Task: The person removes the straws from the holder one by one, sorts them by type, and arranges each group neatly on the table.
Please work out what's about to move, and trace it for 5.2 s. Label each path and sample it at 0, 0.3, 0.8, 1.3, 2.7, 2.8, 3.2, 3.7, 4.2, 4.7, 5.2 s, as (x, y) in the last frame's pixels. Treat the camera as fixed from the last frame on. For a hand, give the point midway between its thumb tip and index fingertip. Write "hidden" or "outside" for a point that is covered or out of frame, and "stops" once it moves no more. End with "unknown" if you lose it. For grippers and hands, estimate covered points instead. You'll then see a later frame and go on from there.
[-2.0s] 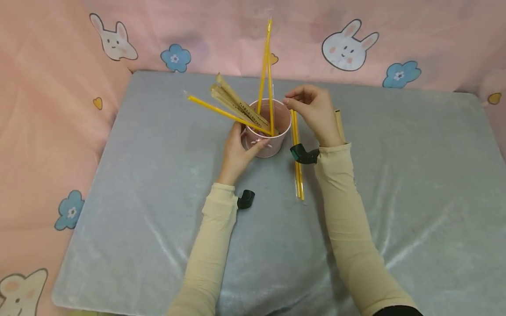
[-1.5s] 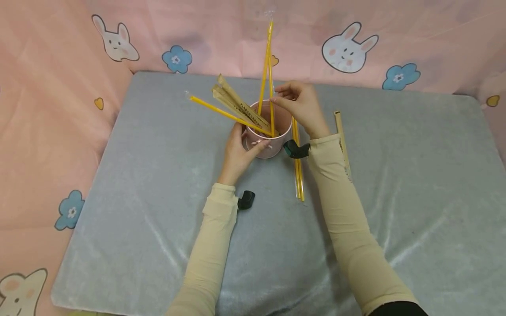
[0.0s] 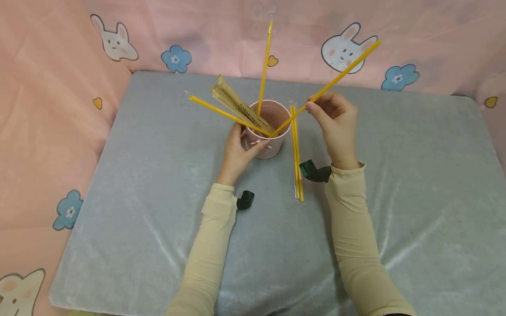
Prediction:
yellow straw in clear wrapper: (320, 93) (339, 90) (385, 87) (337, 106) (307, 146) (307, 146) (306, 150) stops
right hand: (314, 103) (329, 98) (369, 95) (335, 118) (312, 145) (311, 145) (310, 148) stops

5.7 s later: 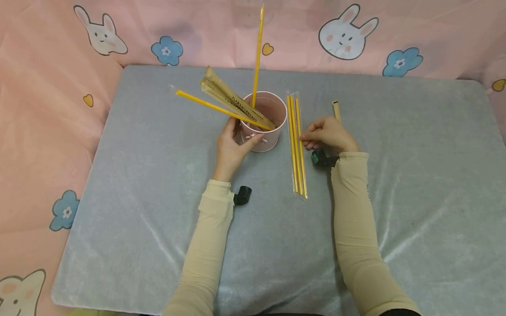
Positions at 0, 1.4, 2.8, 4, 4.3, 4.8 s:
yellow straw in clear wrapper: (258, 64) (258, 64) (252, 67) (374, 79) (391, 81) (363, 99)
right hand: (308, 139) (298, 97) (258, 89) (365, 82) (383, 83) (365, 101)

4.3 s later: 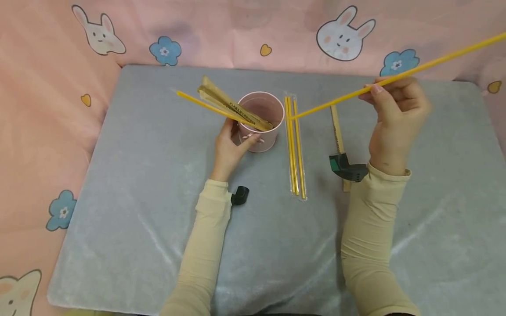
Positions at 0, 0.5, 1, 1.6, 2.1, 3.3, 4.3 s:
yellow straw in clear wrapper: (387, 82) (360, 99) (347, 107) (324, 122) (313, 136) (307, 145) hidden
right hand: (379, 83) (361, 102) (348, 110) (329, 123) (318, 135) (312, 139) unknown

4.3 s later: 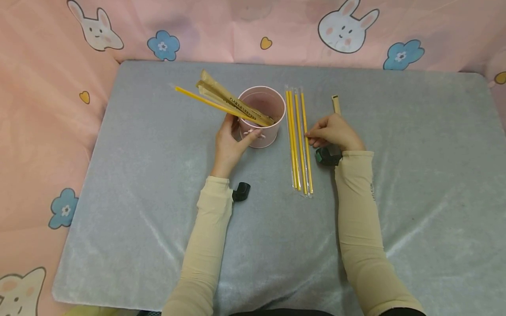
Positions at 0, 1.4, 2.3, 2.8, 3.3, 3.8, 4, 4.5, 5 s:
yellow straw in clear wrapper: (221, 107) (221, 107) (219, 103) (220, 104) (223, 114) (245, 84) (269, 77) (333, 73) (382, 81)

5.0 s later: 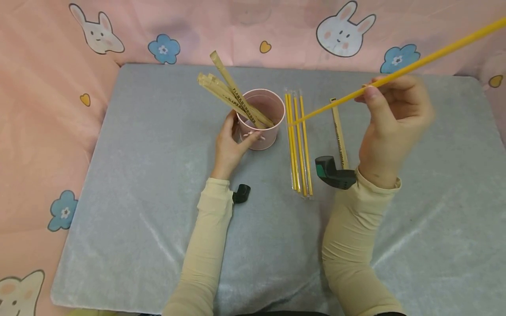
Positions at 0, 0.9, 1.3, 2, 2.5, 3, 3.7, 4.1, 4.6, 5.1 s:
yellow straw in clear wrapper: (379, 83) (322, 119) (317, 131) (311, 141) stops
right hand: (374, 85) (327, 121) (322, 127) (316, 136) (316, 140) (316, 140) (313, 139) (316, 137) (316, 122) (305, 107)

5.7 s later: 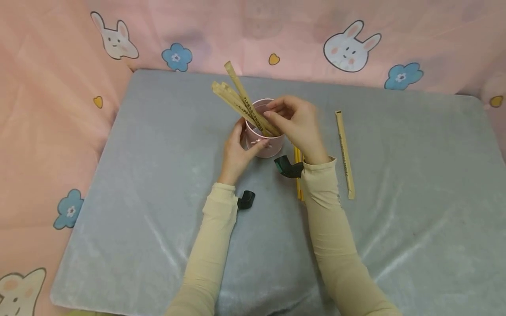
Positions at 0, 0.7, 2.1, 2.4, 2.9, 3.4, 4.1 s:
straw in brown paper wrapper: (246, 100) (248, 101) (387, 90) (404, 95) (362, 118) (343, 138) (331, 145)
right hand: (274, 112) (261, 113) (371, 98) (389, 103) (361, 125) (346, 136) (335, 142)

